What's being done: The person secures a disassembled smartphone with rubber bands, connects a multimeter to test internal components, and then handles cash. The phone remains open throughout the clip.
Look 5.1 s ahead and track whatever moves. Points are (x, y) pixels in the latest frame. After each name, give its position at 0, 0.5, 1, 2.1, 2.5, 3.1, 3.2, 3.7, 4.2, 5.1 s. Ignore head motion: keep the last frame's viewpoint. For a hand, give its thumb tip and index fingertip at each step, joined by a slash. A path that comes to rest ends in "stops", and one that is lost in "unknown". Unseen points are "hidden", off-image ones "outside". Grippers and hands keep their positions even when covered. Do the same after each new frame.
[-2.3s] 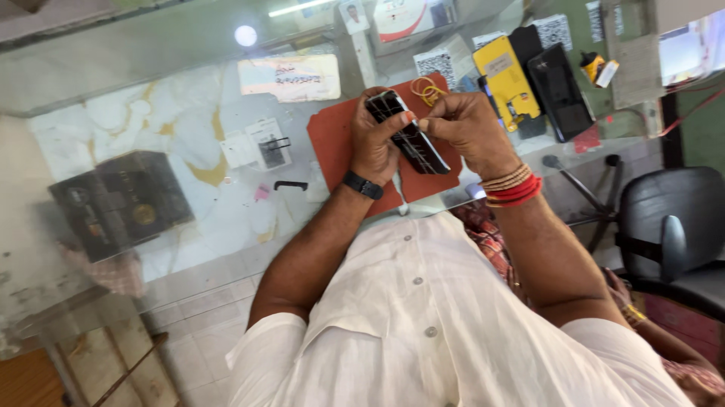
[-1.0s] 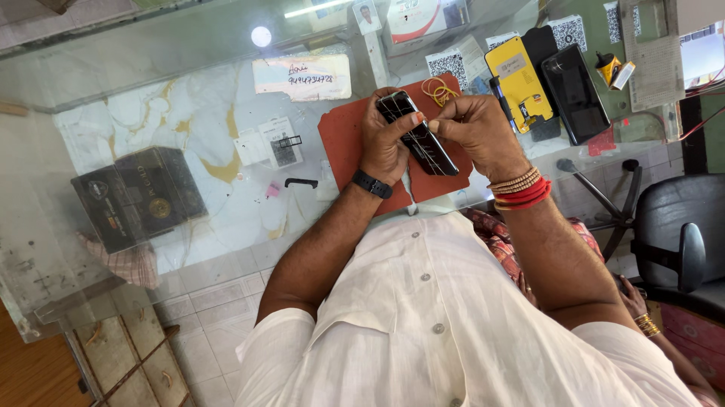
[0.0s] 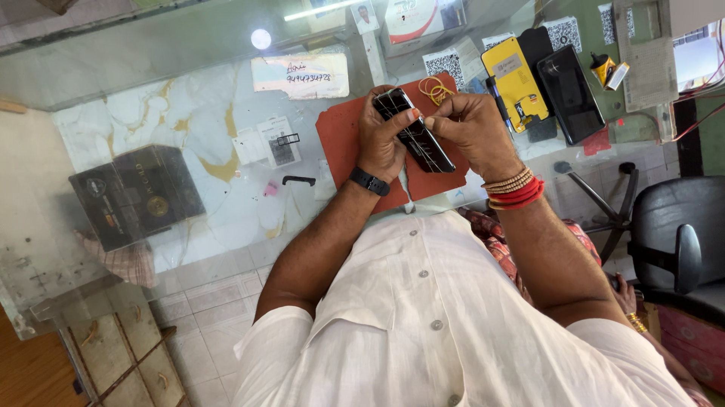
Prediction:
black smartphone: (413, 130) (409, 120) (420, 121) (411, 189) (391, 162) (399, 159) (400, 158) (378, 140) (399, 148) (385, 135)
pale rubber band: hidden hidden hidden hidden hidden hidden (471, 114) (466, 116) (436, 150) (457, 130)
left hand: (414, 110)/(395, 89) (411, 94)/(388, 79) (331, 99)/(353, 66) (389, 186)/(388, 186) (379, 163)/(379, 153) (391, 156)/(392, 149) (393, 155)/(393, 148) (385, 154)/(379, 144) (405, 158)/(410, 145) (387, 150)/(390, 124)
right hand: (429, 121)/(434, 127) (424, 141)/(424, 132) (440, 140)/(434, 125) (426, 180)/(416, 174) (460, 137)/(464, 127) (402, 190)/(415, 155) (408, 192)/(422, 151) (457, 144)/(459, 141) (430, 149)/(438, 148) (459, 143)/(455, 119)

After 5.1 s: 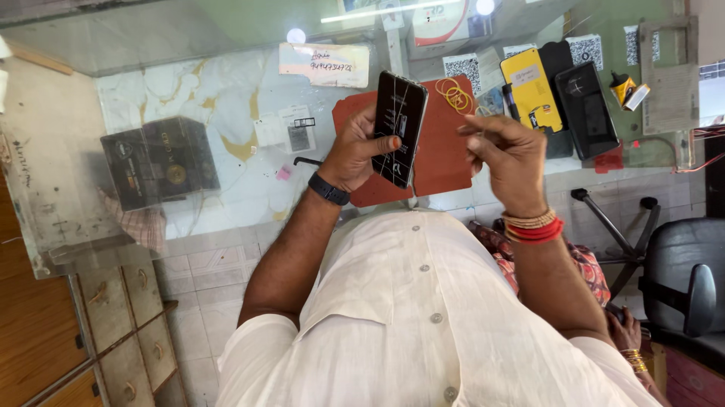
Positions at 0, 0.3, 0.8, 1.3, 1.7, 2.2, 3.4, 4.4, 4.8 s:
black smartphone: (398, 130) (422, 154) (416, 151) (415, 151) (420, 177) (415, 142) (391, 142) (405, 151) (416, 154)
pale rubber band: (469, 133) (460, 136) (446, 142) (463, 135) (448, 136) (469, 122) (368, 118) (396, 192) (411, 196)
pale rubber band: (487, 116) (487, 116) (487, 116) (487, 116) (487, 116) (487, 116) (487, 116) (482, 114) (453, 144)
left hand: (398, 144)/(404, 120) (424, 154)/(425, 142) (415, 147)/(414, 115) (413, 152)/(413, 113) (415, 182)/(427, 147) (411, 137)/(409, 106) (373, 159)/(368, 113) (397, 138)/(404, 131) (408, 143)/(421, 133)
right hand: (469, 146)/(468, 122) (446, 191)/(447, 114) (481, 148)/(473, 137) (556, 115)/(536, 94) (481, 161)/(459, 127) (562, 137)/(586, 116) (422, 175)/(426, 164) (474, 121)/(481, 123) (445, 148)/(452, 148)

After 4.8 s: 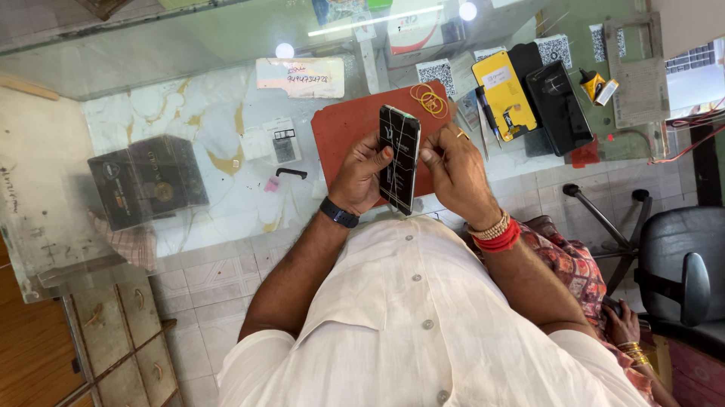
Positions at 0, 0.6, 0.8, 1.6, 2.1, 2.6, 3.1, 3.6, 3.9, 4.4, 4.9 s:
black smartphone: (398, 159) (398, 161) (403, 150) (391, 147) (405, 172) (381, 156) (408, 151) (400, 172) (414, 196) (412, 207) (411, 209)
pale rubber band: (395, 200) (388, 198) (384, 184) (384, 186) (376, 191) (367, 197) hidden hidden hidden hidden hidden
pale rubber band: (431, 147) (432, 159) (456, 138) (436, 128) (443, 170) (425, 143) (468, 130) (420, 171) (428, 193) (424, 206) (421, 208)
left hand: (389, 148)/(401, 138) (388, 156)/(400, 140) (402, 145)/(398, 140) (389, 135)/(387, 111) (400, 182)/(411, 158) (380, 150)/(381, 121) (401, 150)/(398, 117) (390, 184)/(411, 157) (392, 197)/(419, 182) (394, 203)/(396, 200) (391, 205)/(394, 202)
right hand: (425, 151)/(432, 151) (465, 158)/(456, 150) (459, 149)/(453, 136) (547, 164)/(532, 183) (440, 207)/(446, 130) (519, 181)/(486, 164) (541, 128)/(519, 100) (426, 180)/(416, 159) (447, 160)/(438, 178) (443, 179)/(434, 197) (442, 181)/(434, 194)

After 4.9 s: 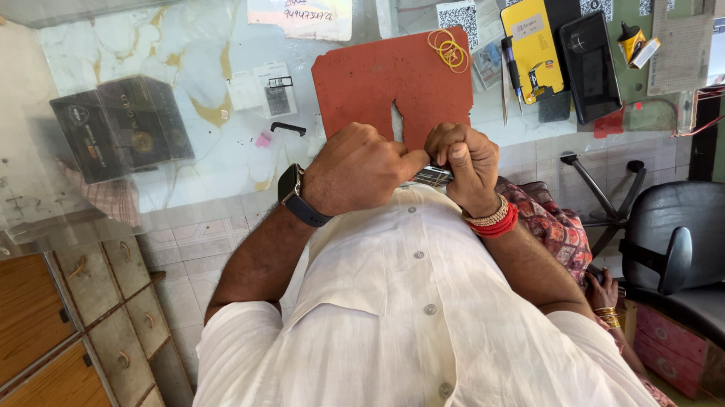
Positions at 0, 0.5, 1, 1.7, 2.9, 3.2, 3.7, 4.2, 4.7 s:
black smartphone: (419, 175) (419, 177) (413, 142) (392, 134) (285, 140) (206, 160) (208, 178) (245, 156) (316, 109)
pale rubber band: (433, 176) (432, 177) (428, 143) hidden (312, 178) (304, 182) (290, 190) (275, 198) (333, 156)
black SIM tray: (280, 81) (280, 81) (280, 81) (280, 81) (305, 77) (323, 82) (355, 91) stops
left hand: (397, 170)/(400, 167) (399, 169)/(401, 168) (392, 146)/(405, 136) (385, 165)/(375, 102) (285, 141)/(275, 120) (212, 162)/(194, 148) (206, 181)/(190, 164) (252, 158)/(236, 136) (319, 114)/(312, 94)
right hand: (457, 147)/(444, 160) (450, 149)/(448, 167) (468, 130)/(448, 112) (431, 114)/(430, 115) (317, 73)/(325, 65) (370, 70)/(376, 64) (258, 100)/(244, 103) (337, 80)/(330, 57) (374, 93)/(378, 95)

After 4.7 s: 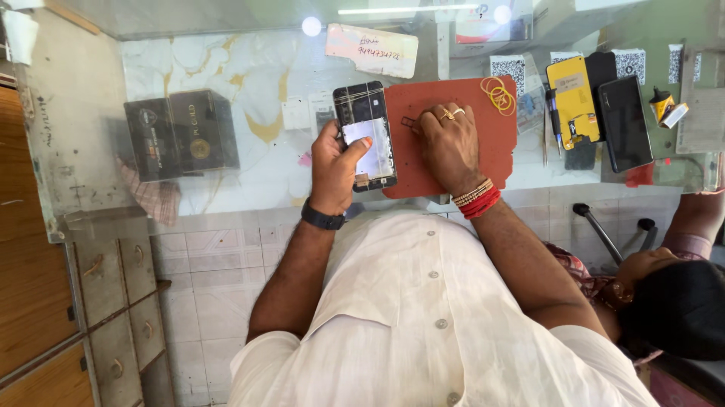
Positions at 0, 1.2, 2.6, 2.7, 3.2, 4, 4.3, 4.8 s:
black smartphone: (365, 136) (415, 112) (420, 133) (421, 133) (420, 135) (414, 138) stops
black SIM tray: (410, 122) (478, 139) (472, 145) (472, 145) (472, 145) (478, 145) (480, 146) (476, 160)
small white SIM card: hidden hidden (487, 152) (492, 151) (495, 155) (509, 162) (484, 161) (475, 166)
left hand: (367, 140)/(363, 122) (405, 128)/(405, 108) (419, 153)/(415, 129) (422, 156)/(415, 124) (446, 164)/(439, 137) (465, 148)/(465, 148) (480, 133)/(475, 134) (479, 144)/(472, 144)
right hand: (418, 126)/(422, 129) (477, 143)/(482, 149) (486, 151)/(489, 152) (492, 153)/(494, 150) (498, 160)/(503, 145) (516, 159)/(515, 155) (490, 162)/(487, 159) (480, 165)/(491, 156)

